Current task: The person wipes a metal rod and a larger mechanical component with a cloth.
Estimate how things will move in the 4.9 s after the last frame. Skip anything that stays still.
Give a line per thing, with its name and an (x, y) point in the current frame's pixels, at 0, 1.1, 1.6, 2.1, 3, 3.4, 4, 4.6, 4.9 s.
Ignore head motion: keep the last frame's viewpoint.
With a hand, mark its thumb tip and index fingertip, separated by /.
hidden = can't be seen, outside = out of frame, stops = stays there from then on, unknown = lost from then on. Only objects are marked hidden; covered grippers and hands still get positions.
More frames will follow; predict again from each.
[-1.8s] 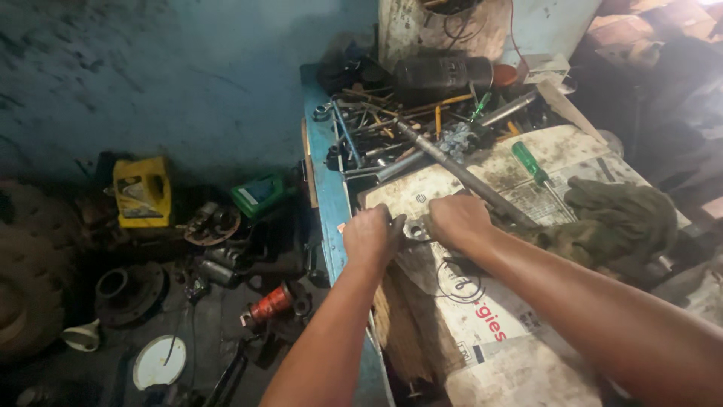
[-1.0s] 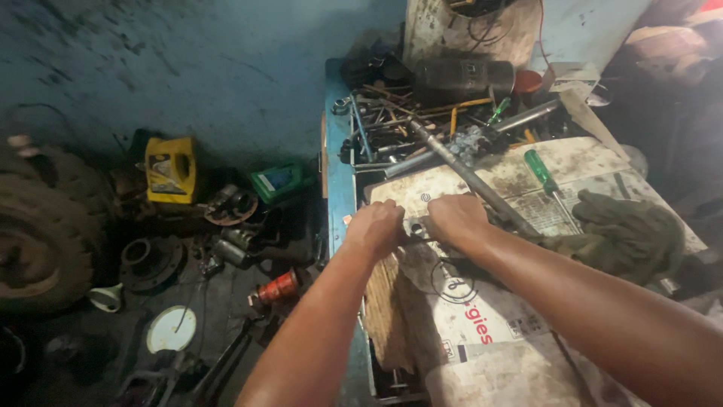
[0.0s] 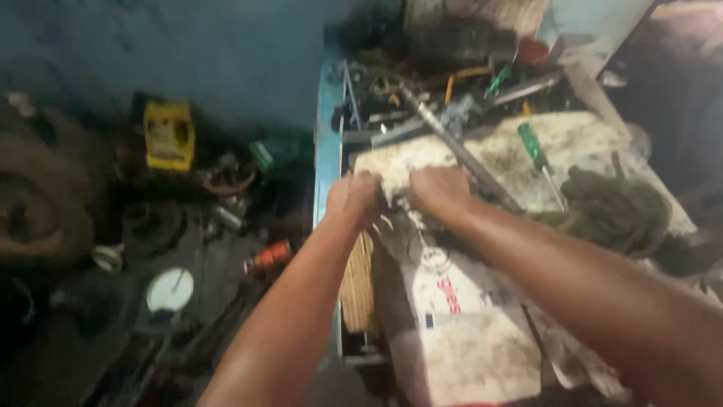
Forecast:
metal mechanical component with round bore: (396, 201) (409, 193) (405, 193) (403, 194) (397, 193) stops
olive camouflage cloth: (601, 215) (623, 209) (610, 212) (588, 207) (583, 209) stops
left hand: (382, 212)/(372, 197) (398, 187)/(386, 182) (391, 188)/(378, 188) (384, 195)/(386, 186) (382, 194)/(383, 187) (379, 188)/(377, 185) (381, 189)/(376, 187) (382, 190)/(374, 188) (379, 184)/(377, 184)
right hand: (418, 195)/(424, 193) (417, 185)/(427, 181) (418, 186)/(432, 187) (408, 192)/(424, 183) (409, 198)/(423, 187) (404, 193)/(431, 193) (402, 192)/(423, 188) (403, 193)/(430, 196) (409, 189)/(425, 189)

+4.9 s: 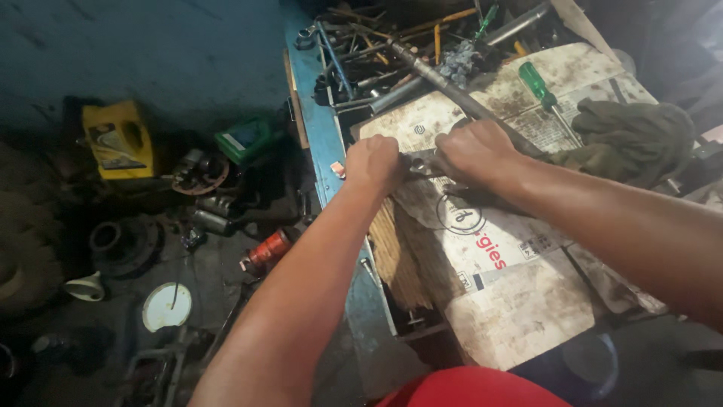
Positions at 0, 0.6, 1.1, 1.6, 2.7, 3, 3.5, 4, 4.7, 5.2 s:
olive camouflage cloth: (621, 146) (620, 144) (621, 146) (618, 147) (628, 155) (623, 144) (627, 144) (643, 135) (634, 130) (638, 130)
left hand: (395, 156)/(391, 158) (399, 159)/(390, 159) (394, 158)/(389, 158) (408, 157)/(389, 158) (392, 161)/(390, 158) (405, 150)/(388, 154) stops
right hand: (434, 156)/(448, 152) (429, 159)/(455, 158) (427, 155)/(453, 152) (436, 160)/(457, 154) (446, 157)/(444, 151) (435, 153)/(437, 142) (439, 155)/(433, 139) (443, 158)/(438, 142) (438, 148)/(444, 138) (428, 151)/(452, 144)

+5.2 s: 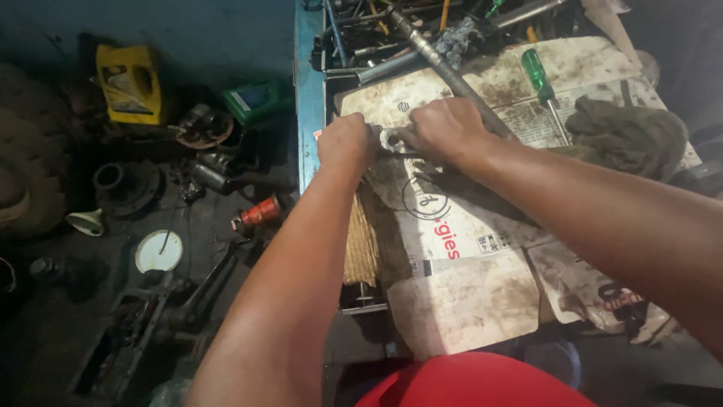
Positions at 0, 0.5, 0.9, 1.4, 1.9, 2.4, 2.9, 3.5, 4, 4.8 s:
olive camouflage cloth: (618, 141) (620, 143) (616, 148) (616, 145) (602, 154) (587, 156) (586, 157) (586, 155) (592, 158) (587, 156)
right hand: (397, 135)/(426, 132) (400, 134)/(425, 132) (401, 140)/(426, 139) (400, 133)/(421, 130) (398, 143)/(408, 125) (395, 144)/(398, 130) (398, 144)/(401, 137) (393, 133)/(412, 132) (392, 141)/(425, 149) (394, 139)/(421, 145)

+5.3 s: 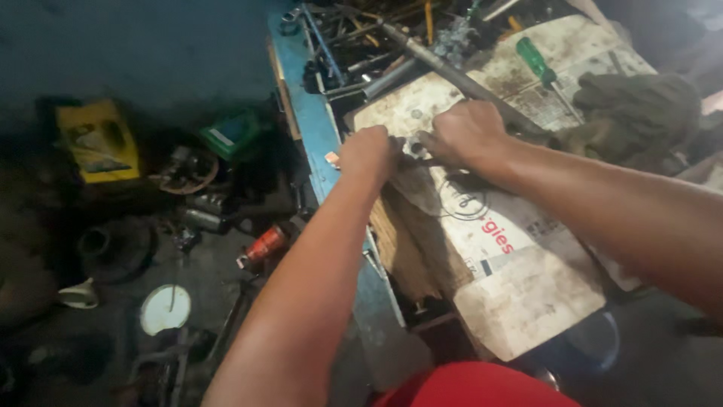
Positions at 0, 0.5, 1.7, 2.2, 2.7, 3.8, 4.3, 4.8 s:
olive camouflage cloth: (630, 120) (629, 117) (628, 120) (630, 125) (629, 123) (644, 98) (638, 102) (638, 111)
right hand: (422, 133)/(447, 137) (422, 144)/(445, 133) (430, 140)/(435, 135) (431, 143)/(442, 132) (428, 145)/(445, 136) (428, 144)/(442, 131) (429, 147)/(443, 134) (435, 145)/(448, 132)

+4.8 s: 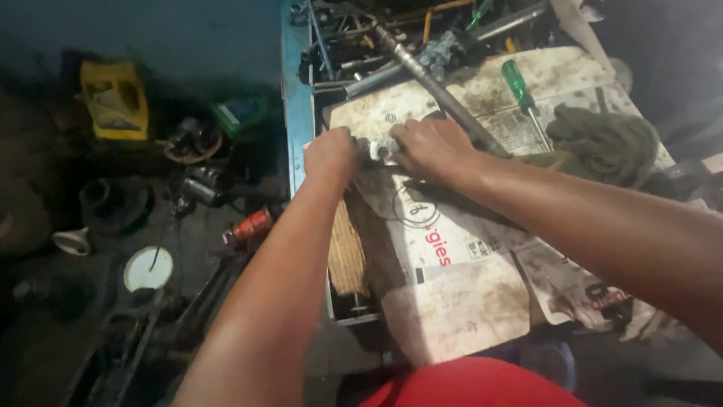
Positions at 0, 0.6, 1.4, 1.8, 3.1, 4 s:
olive camouflage cloth: (594, 149) (565, 159) (558, 166) (567, 168) (554, 166) (556, 166)
left hand: (364, 144)/(349, 146) (352, 151)/(347, 144) (352, 141)/(352, 138) (363, 135)/(355, 139) (367, 136)/(347, 129) (360, 142)/(356, 130)
right hand: (394, 151)/(411, 141) (383, 152)/(392, 145) (383, 147)/(388, 134) stops

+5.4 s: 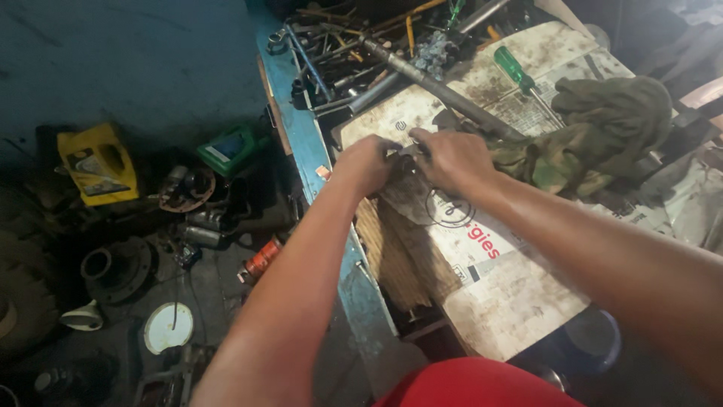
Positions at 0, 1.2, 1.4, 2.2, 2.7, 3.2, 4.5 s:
left hand: (401, 157)/(399, 150) (392, 150)/(372, 151) (385, 159)/(386, 156) (394, 151)/(374, 149) (395, 150)/(374, 154) (398, 150)/(377, 154) (397, 153)/(381, 149)

